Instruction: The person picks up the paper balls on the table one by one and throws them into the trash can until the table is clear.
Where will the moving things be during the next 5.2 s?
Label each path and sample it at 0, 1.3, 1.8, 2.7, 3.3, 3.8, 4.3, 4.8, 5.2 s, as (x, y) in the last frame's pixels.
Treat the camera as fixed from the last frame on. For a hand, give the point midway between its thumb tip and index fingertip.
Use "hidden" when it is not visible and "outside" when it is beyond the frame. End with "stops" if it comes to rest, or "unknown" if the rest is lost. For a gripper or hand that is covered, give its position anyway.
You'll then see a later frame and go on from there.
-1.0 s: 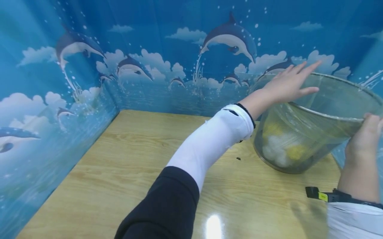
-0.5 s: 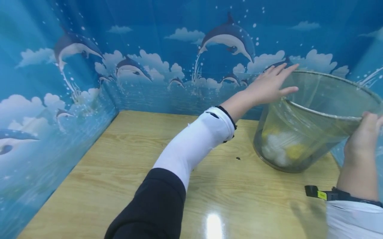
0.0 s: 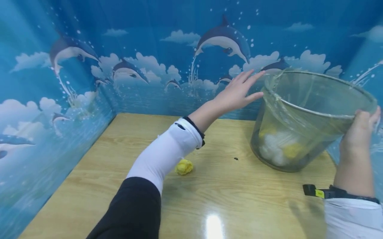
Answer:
yellow paper ball: (184, 167) (184, 167) (184, 167) (187, 170) (188, 172) (188, 172) (190, 170) (199, 155) (209, 139)
left hand: (264, 83) (196, 150) (194, 174) (193, 174) (192, 176) (192, 177) (193, 175) (204, 159) (215, 140)

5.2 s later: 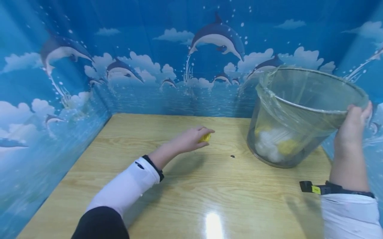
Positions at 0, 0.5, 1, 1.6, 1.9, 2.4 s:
yellow paper ball: (204, 137) (214, 111) (233, 91) (268, 72) (282, 71) (290, 75)
left hand: (211, 139) (223, 110) (243, 89) (277, 71) (290, 70) (298, 73)

